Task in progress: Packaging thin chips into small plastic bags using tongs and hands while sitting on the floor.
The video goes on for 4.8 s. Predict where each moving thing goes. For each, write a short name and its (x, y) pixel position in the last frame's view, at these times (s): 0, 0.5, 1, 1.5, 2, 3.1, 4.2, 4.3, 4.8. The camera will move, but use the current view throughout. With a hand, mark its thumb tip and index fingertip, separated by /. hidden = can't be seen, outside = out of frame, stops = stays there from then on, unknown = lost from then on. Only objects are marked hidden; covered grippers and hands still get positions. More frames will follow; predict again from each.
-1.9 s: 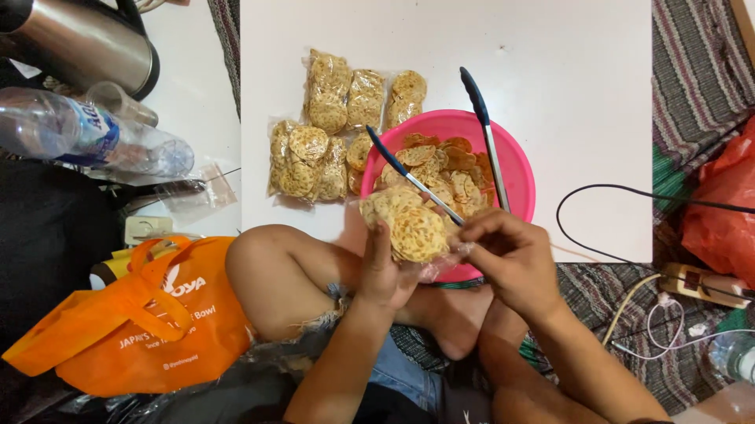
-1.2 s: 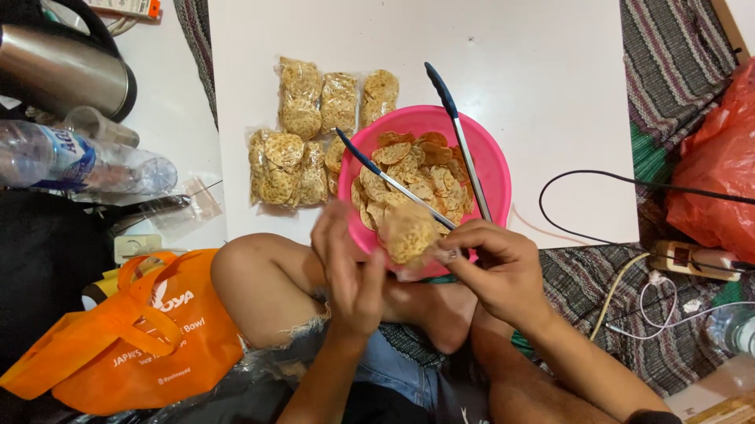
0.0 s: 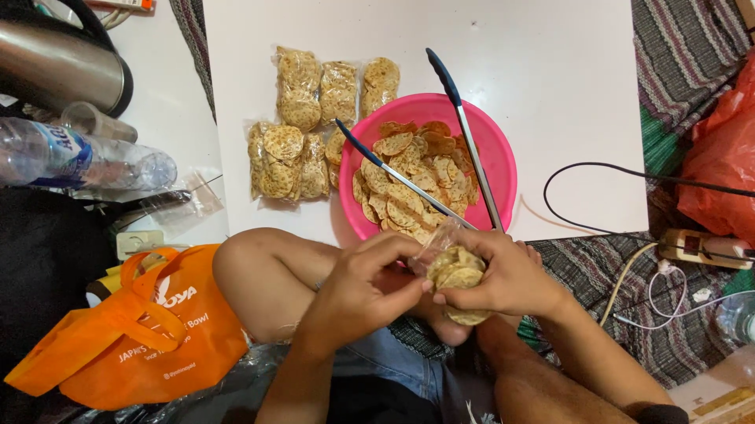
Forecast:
clear plastic bag of chips: (455, 274) (453, 275) (446, 276) (446, 273) (445, 257) (429, 255) (331, 216) (342, 232) (362, 216)
metal tongs with blue tips: (441, 165) (441, 165) (441, 165) (441, 165) (441, 165) (441, 165) (437, 165) (435, 163) (501, 194)
left hand: (425, 286)/(428, 266) (409, 254)/(388, 190) (444, 246)/(405, 186) (439, 260)/(396, 187) (460, 279)/(451, 234) (447, 273)/(422, 215) (341, 235)/(309, 182) (358, 260)/(345, 212) (356, 262)/(350, 198)
right hand: (446, 303)/(439, 265) (444, 302)/(429, 259) (438, 299)/(431, 261) (439, 299)/(426, 254) (474, 222)/(467, 223) (444, 272)/(427, 243) (427, 232)/(491, 153) (432, 219)/(482, 148) (540, 259)/(536, 221)

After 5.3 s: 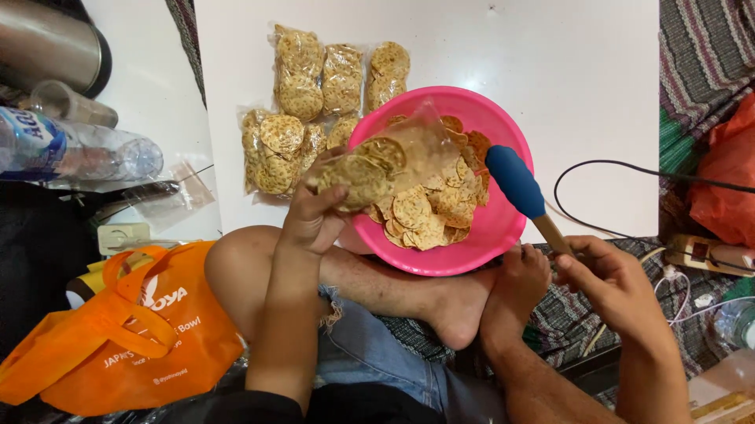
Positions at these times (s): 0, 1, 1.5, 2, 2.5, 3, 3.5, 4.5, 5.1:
clear plastic bag of chips: (375, 168) (366, 193) (360, 194) (370, 204) stops
metal tongs with blue tips: (545, 224) (525, 268) (526, 276) (496, 283) (484, 281) (478, 281) (481, 280) (477, 273) (480, 273)
left hand: (345, 191)/(346, 147) (306, 191)/(343, 140) (300, 188)/(340, 140) (314, 198)/(362, 149) (323, 201)/(363, 151) (328, 206)/(365, 152) (339, 203)/(376, 161) (345, 203)/(367, 162) (338, 206)/(358, 159)
right hand: (564, 266)/(555, 248) (558, 296)/(538, 277) (556, 301)/(534, 280) (526, 308)/(501, 288) (515, 308)/(491, 285) (507, 309)/(488, 283) (508, 308)/(489, 283) (501, 308)/(498, 273) (499, 314)/(500, 271)

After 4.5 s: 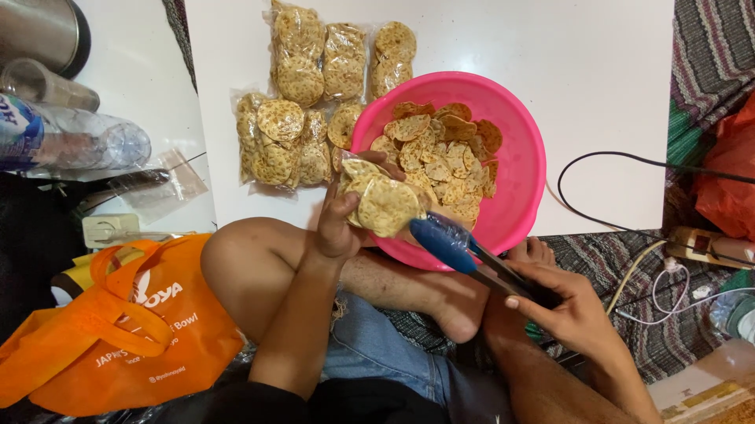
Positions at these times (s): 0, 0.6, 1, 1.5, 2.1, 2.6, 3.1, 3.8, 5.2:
clear plastic bag of chips: (383, 200) (383, 200) (390, 197) (387, 210) (383, 191) (388, 192) (389, 193) (396, 209) (394, 186)
metal tongs with blue tips: (493, 273) (495, 273) (501, 264) (509, 263) (515, 263) (508, 266) (510, 264) (507, 273) (506, 273)
left hand: (357, 199)/(380, 156) (350, 203)/(371, 153) (367, 227)/(383, 173) (353, 231)/(392, 181) (343, 206)/(361, 156) (365, 201)/(370, 155) (373, 209)/(369, 160) (382, 223)/(394, 178) (375, 197)/(365, 169)
right hand: (512, 306)/(509, 270) (510, 312)/(512, 269) (511, 306)/(526, 251) (525, 293)/(533, 252) (527, 299)/(537, 260) (524, 307)/(529, 254) (524, 304)/(536, 251) (521, 309)/(529, 265) (520, 310)/(524, 277)

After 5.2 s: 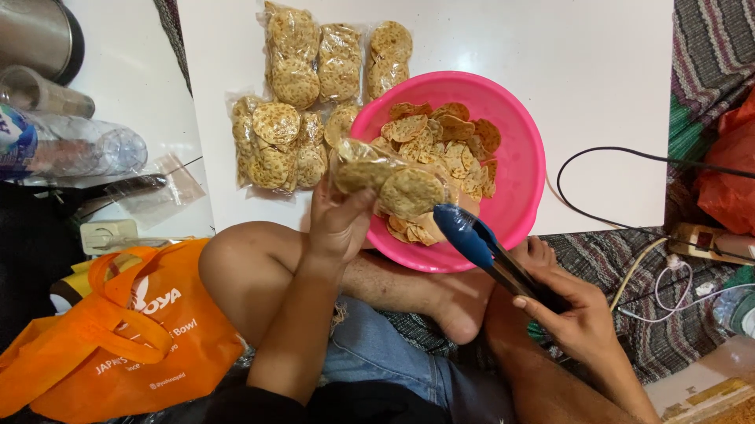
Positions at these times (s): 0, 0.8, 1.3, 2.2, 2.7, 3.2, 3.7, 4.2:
clear plastic bag of chips: (392, 185) (373, 177) (369, 175) (362, 176) (327, 161) (321, 158) (327, 162) (338, 165)
metal tongs with blue tips: (506, 270) (488, 273) (490, 279) (532, 278) (560, 249) (572, 225) (570, 214) (563, 213)
left hand: (372, 197)/(361, 169) (316, 172)/(350, 132) (352, 190)/(350, 131) (350, 226)/(315, 122) (277, 188)/(306, 119) (278, 186)/(295, 123) (285, 191)/(301, 125) (292, 192)/(312, 131)
right hand: (520, 307)/(524, 274) (506, 308)/(498, 274) (508, 316)/(498, 275) (556, 319)/(550, 273) (574, 294)/(593, 234) (579, 239)/(581, 202) (563, 214)/(565, 182) (553, 213)/(556, 184)

